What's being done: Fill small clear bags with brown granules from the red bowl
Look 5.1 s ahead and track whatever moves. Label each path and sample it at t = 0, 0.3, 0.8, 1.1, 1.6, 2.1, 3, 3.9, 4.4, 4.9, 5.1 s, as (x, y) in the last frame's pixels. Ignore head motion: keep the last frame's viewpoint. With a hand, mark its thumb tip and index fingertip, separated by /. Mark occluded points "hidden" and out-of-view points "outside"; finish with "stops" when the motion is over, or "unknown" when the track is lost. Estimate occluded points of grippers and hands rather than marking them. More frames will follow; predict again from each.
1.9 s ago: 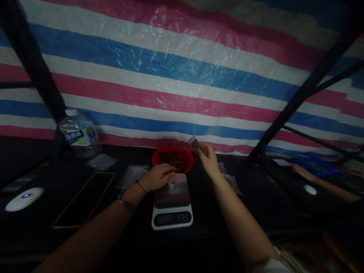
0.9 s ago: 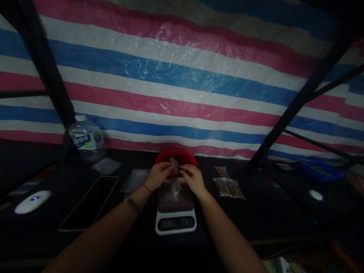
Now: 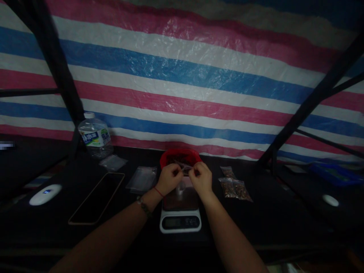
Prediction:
small clear zip bag of granules: (185, 168) (182, 164) (183, 161) (191, 156) (181, 153) (183, 154) (183, 157) (181, 156) (147, 176) hidden hidden
stack of empty clear zip bags: (142, 179) (142, 179) (142, 179) (142, 179) (142, 179) (142, 179) (142, 179) (142, 179) (142, 179) (140, 187) (147, 185)
left hand: (181, 172)/(181, 176) (176, 166)/(178, 168) (173, 157)/(173, 160) (167, 159)/(168, 159) (168, 163)/(169, 155) (168, 163)/(170, 154) (169, 164)/(169, 154) (173, 154)/(171, 153) (143, 176)/(149, 171) (140, 180)/(144, 177) (137, 184)/(138, 181)
right hand: (192, 171)/(191, 174) (193, 165)/(190, 164) (193, 165)/(192, 162) (197, 161)/(198, 160) (190, 152)/(189, 149) (188, 151)/(183, 148) (190, 153)/(187, 152) (192, 161)/(192, 159) (199, 166)/(197, 165) (190, 179)/(186, 175) (148, 212)/(162, 175)

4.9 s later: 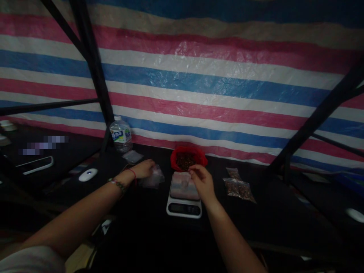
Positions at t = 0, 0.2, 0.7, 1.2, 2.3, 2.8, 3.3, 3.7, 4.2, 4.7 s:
stack of empty clear zip bags: (152, 177) (157, 175) (145, 191) (142, 197) (146, 171) (151, 165) stops
small clear zip bag of granules: (232, 187) (232, 187) (232, 187) (232, 187) (232, 187) (226, 183) (190, 156) (185, 160) (188, 163) (190, 160)
left hand: (153, 171)/(156, 169) (150, 173)/(151, 171) (140, 193)/(140, 177) (136, 198)/(140, 179) (148, 165)/(146, 167) unknown
right hand: (192, 171)/(189, 168) (157, 193)/(169, 166) (151, 201)/(153, 185) (147, 204)/(159, 180) (185, 187)/(185, 177) (224, 184)/(224, 181) (193, 161)/(189, 152) (191, 163)/(186, 157) (190, 165)/(188, 165) (196, 161)/(196, 164)

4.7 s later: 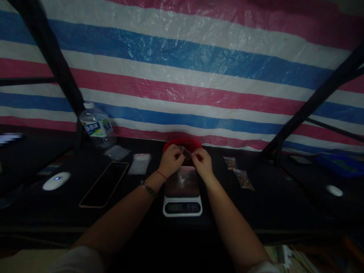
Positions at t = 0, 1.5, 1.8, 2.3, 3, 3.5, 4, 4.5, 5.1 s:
small clear zip bag of granules: (187, 154) (181, 146) (184, 148) (191, 148) (194, 150) (194, 150) (185, 147) (179, 145) (174, 149)
left hand: (182, 155)/(181, 160) (167, 154)/(171, 143) (168, 151)/(171, 143) (152, 147)/(157, 146) (145, 156)/(148, 155) (153, 150)/(153, 151) (173, 146)/(173, 147) (168, 152)/(170, 146) (173, 154)/(170, 145)
right hand: (194, 154)/(193, 157) (189, 149)/(187, 146) (191, 150)/(189, 148) (197, 151)/(195, 147) (199, 151)/(196, 148) (199, 150)/(196, 147) (192, 142)/(188, 141) (183, 138)/(180, 140) (183, 147)/(177, 141)

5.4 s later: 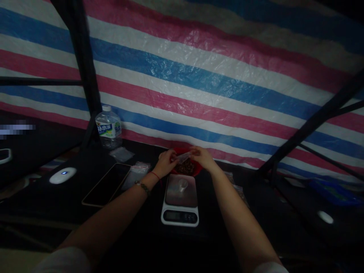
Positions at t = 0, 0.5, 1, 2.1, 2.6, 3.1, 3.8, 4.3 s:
stack of empty clear zip bags: (136, 174) (136, 174) (137, 178) (135, 204) (134, 205) (136, 208) (145, 170) (147, 169)
small clear zip bag of granules: (184, 156) (183, 153) (141, 169) hidden hidden hidden hidden hidden
small clear zip bag of granules: (241, 195) (241, 195) (241, 195) (241, 195) (241, 195) (241, 195) (238, 194) (226, 172)
left hand: (177, 161)/(177, 156) (180, 154)/(177, 146) (139, 171)/(144, 166) (129, 203)/(130, 180) (128, 208)/(136, 183) (132, 201)/(136, 194) (148, 162)/(149, 163) (161, 153)/(167, 147)
right hand: (190, 157)/(188, 150) (193, 158)/(190, 155) (205, 165)/(203, 164) (141, 211)/(148, 189) (136, 212)/(137, 196) (143, 203)/(139, 199) (230, 188)/(236, 182) (222, 172)/(226, 169)

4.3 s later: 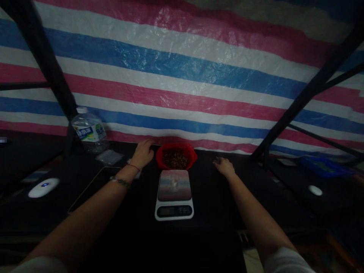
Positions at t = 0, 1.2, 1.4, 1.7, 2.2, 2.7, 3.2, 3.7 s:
small clear zip bag of granules: (220, 162) (173, 153) (174, 158) (173, 160) (175, 162) (177, 160) (176, 157) (170, 154)
left hand: (150, 151)/(156, 144) (174, 153)/(173, 155) (175, 158)/(175, 159) (174, 162)/(174, 164) (174, 163)/(174, 166) (173, 161)/(172, 164) (169, 152)/(169, 155) (160, 157)/(164, 149)
right hand: (216, 162)/(219, 158) (182, 154)/(182, 153) (176, 162)/(174, 158) (174, 165)/(171, 160) (177, 163)/(175, 166) (184, 159)/(183, 161) (184, 158)/(184, 154) (177, 148)/(175, 146)

